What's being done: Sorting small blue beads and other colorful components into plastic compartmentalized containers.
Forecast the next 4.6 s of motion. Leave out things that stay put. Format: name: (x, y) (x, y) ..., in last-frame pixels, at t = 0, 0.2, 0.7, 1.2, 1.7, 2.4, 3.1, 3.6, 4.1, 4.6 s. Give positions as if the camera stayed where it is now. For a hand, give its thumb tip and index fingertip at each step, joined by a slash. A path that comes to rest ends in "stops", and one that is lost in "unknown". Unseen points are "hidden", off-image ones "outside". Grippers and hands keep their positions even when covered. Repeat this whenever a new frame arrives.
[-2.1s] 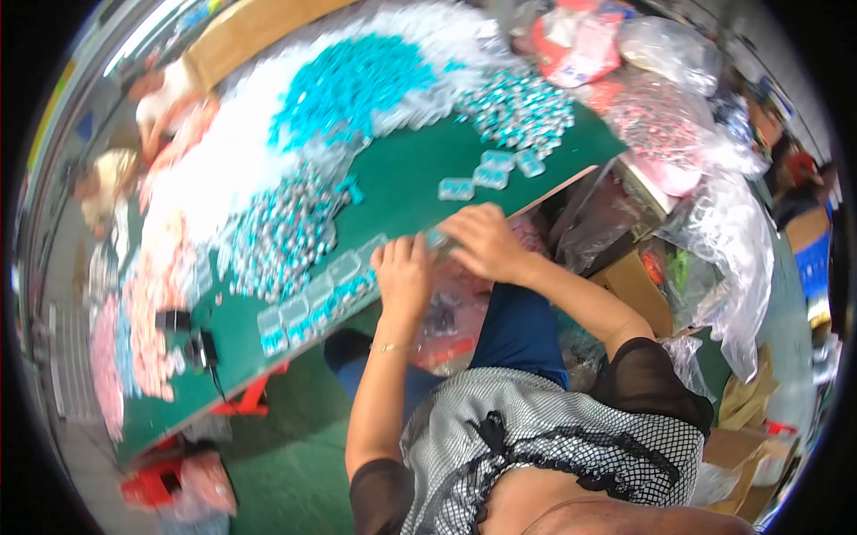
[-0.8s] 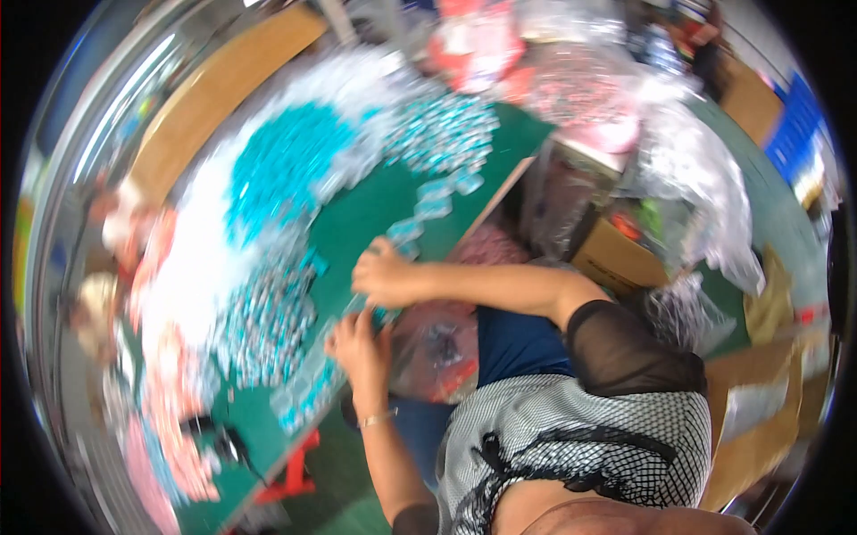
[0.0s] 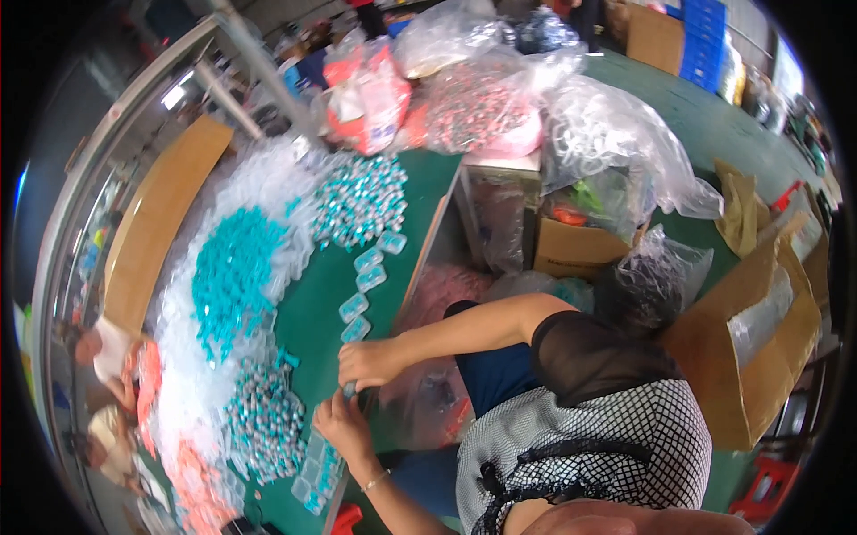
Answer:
clear case with teal parts: (348, 389) (348, 378) (332, 388) (312, 400) stops
clear case with teal parts: hidden hidden (329, 417) (332, 416) (332, 422) (335, 425) (343, 428) (332, 409) (325, 409) (325, 409)
left hand: (351, 397)/(340, 388) (361, 381)/(349, 374) (357, 424)/(328, 419) (354, 423)/(322, 422) (354, 422)/(334, 421) (368, 420)/(335, 425) (363, 425)/(343, 422) (353, 435)/(323, 436) (347, 452)/(328, 455) (352, 445)/(337, 447)
right hand: (361, 394)/(346, 388) (367, 373)/(351, 365) (342, 379)/(324, 376) (335, 395)/(321, 391) (340, 402)/(332, 400) (355, 404)/(342, 404) (371, 409)/(351, 409) (359, 384)/(344, 383) (330, 421)/(319, 412) (335, 419)/(323, 419)

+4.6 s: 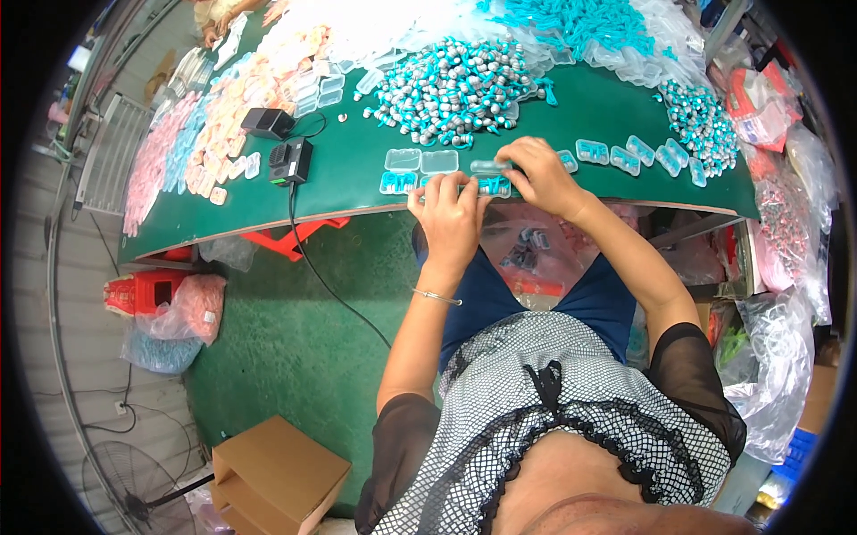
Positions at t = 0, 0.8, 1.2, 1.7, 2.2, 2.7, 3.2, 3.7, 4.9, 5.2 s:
clear case with teal parts: (491, 177) (501, 185) (513, 177) (526, 167) (533, 165) (533, 161) (530, 164) (534, 165) (538, 150) (538, 150)
left hand: (486, 199)/(476, 184) (492, 200)/(486, 179) (508, 193)/(496, 171) (454, 203)/(422, 182) (533, 180)/(520, 152) (523, 164)/(515, 153) (522, 166)/(515, 151) (526, 178)/(520, 156) (446, 207)/(419, 191) (449, 207)/(428, 193)
right hand: (510, 169)/(506, 156) (508, 199)/(506, 180) (527, 185)/(524, 170) (540, 161)/(536, 142) (545, 164)/(538, 148) (538, 162)/(535, 150) (542, 162)/(535, 149) (543, 176)/(537, 154) (467, 171)/(459, 156) (467, 169)/(461, 152)

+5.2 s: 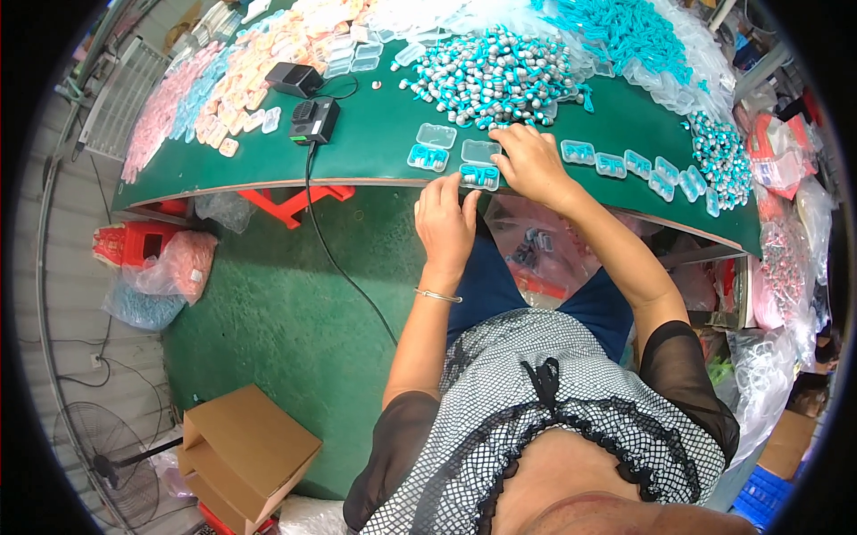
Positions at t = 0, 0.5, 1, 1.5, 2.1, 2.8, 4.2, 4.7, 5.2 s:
clear case with teal parts: (577, 152) (577, 152) (577, 152) (577, 152) (577, 152) (577, 152) (647, 158) (629, 232) hidden
clear case with teal parts: (479, 165) (492, 174) (519, 179) (554, 162) (560, 161) (560, 161) (583, 151) (588, 223) hidden
clear case with teal parts: (431, 147) (431, 147) (431, 147) (451, 154) (463, 159) (460, 172) (584, 144) (571, 219) hidden
left hand: (475, 192)/(456, 173) (492, 191)/(475, 161) (517, 189)/(497, 163) (465, 178)/(427, 149) (483, 185)/(449, 161) (456, 189)/(448, 159) (577, 155)/(588, 130) (583, 241)/(584, 207) (536, 253)/(530, 248)
right hand: (497, 157)/(494, 140) (507, 182)/(500, 161) (534, 187)/(528, 171) (558, 161)/(552, 141) (478, 157)/(481, 138) (475, 188)/(470, 172) (626, 165)/(631, 143) (598, 246)/(599, 217) (528, 251)/(527, 251)

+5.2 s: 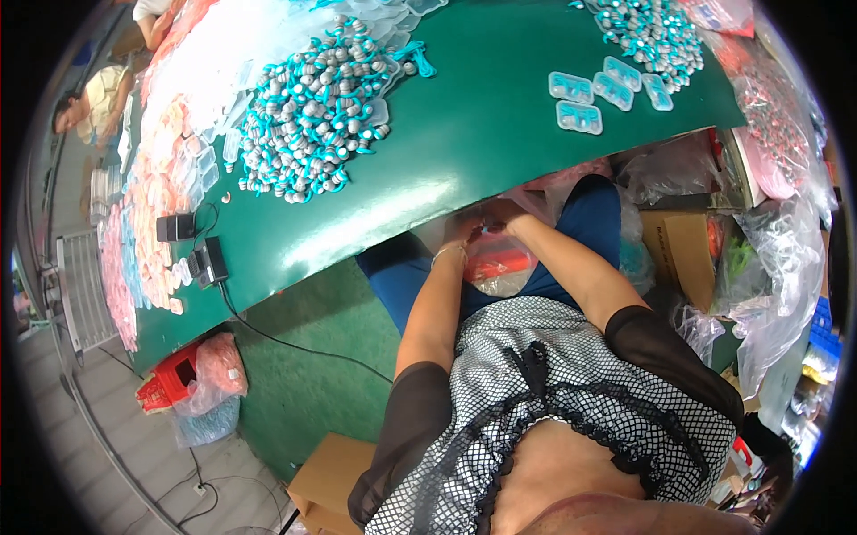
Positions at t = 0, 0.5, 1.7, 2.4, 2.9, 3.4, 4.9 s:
clear case with teal parts: (570, 88) (570, 88) (533, 71) (524, 124) hidden hidden hidden
clear case with teal parts: (612, 91) (612, 91) (594, 100) (617, 105) hidden hidden hidden
clear case with teal parts: (657, 91) (657, 91) (657, 91) (629, 112) hidden hidden hidden
clear case with teal parts: (578, 118) (578, 118) (542, 100) (528, 159) hidden hidden hidden
left hand: (483, 212)/(476, 207) (463, 214)/(460, 205) (550, 103)/(542, 72) (550, 161)/(540, 136) (482, 212)/(484, 206) (471, 220)/(472, 205) outside
right hand: (475, 211)/(475, 210) (503, 209)/(496, 204) (579, 108)/(583, 78) (613, 115)/(617, 91) (488, 217)/(490, 219) (468, 209)/(462, 209) (499, 131)/(487, 104)

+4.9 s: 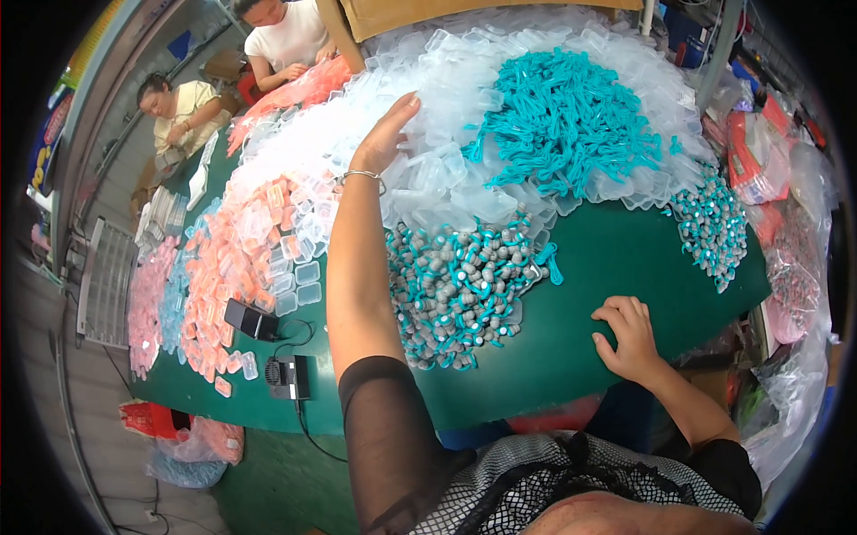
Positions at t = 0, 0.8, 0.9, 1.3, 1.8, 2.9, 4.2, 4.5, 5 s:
empty clear hinged case: hidden (663, 257) (663, 257) (663, 257) (663, 257) (704, 365) (528, 425) (536, 429) (524, 414)
empty clear hinged case: hidden hidden hidden hidden hidden hidden (573, 367) (565, 371) (551, 376)
empty clear hinged case: hidden hidden hidden hidden hidden hidden hidden (623, 330) (596, 350)
bunch of empty clear cases: (435, 140) (494, 158) (504, 185) (465, 134) (558, 140) (616, 285) stops
left hand: (416, 98)/(413, 96) (479, 76)/(463, 69) (420, 78)/(393, 71) (432, 70)/(420, 77) (521, 77)/(512, 78) (599, 345)/(605, 325) (520, 403)/(520, 398) (534, 406)/(532, 388) (543, 398)/(551, 387)
right hand: (601, 338)/(600, 318) (601, 338)/(604, 303) (600, 339)/(604, 305) (601, 343)/(601, 310) (598, 339)/(600, 310) (657, 334)/(673, 315) (594, 363)/(587, 366) (589, 369)/(576, 372) (605, 367)/(607, 356)

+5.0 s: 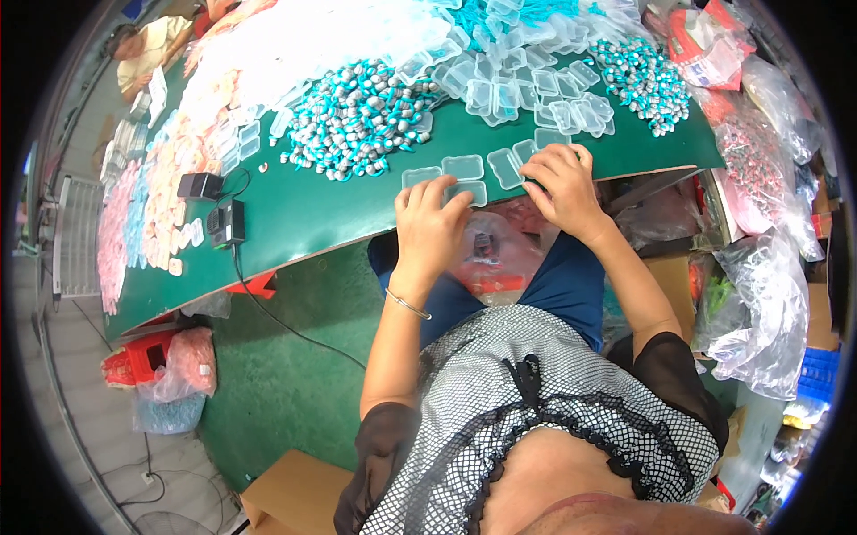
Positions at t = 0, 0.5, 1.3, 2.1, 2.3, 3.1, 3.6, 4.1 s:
empty clear hinged case: (422, 183) (393, 198) (369, 207) (339, 228) (329, 229) (312, 235) stops
empty clear hinged case: (465, 179) (435, 191) (410, 196) (375, 204) (364, 206) (344, 211) (347, 222) (347, 222)
empty clear hinged case: (514, 163) (492, 176) (447, 178) (415, 196) (407, 197) (383, 200) (380, 194) (378, 193)
empty clear hinged case: (552, 138) (552, 138) (552, 138) (491, 169) (482, 169) (421, 188) stops
empty clear hinged case: hidden hidden hidden hidden hidden hidden (485, 101) (461, 175)
left hand: (464, 213)/(469, 197) (439, 223)/(442, 207) (425, 230)/(418, 207) (404, 227)/(411, 210) (404, 232)/(407, 216) (392, 237)/(389, 216) (430, 223)/(430, 200) (437, 217)/(434, 194)
right hand: (529, 185)/(528, 169) (526, 175)/(513, 164) (490, 191)/(489, 177) (519, 166)/(508, 158) (503, 183)/(504, 173) (440, 216)/(434, 187) (485, 116)/(473, 72) (480, 204)/(472, 197)

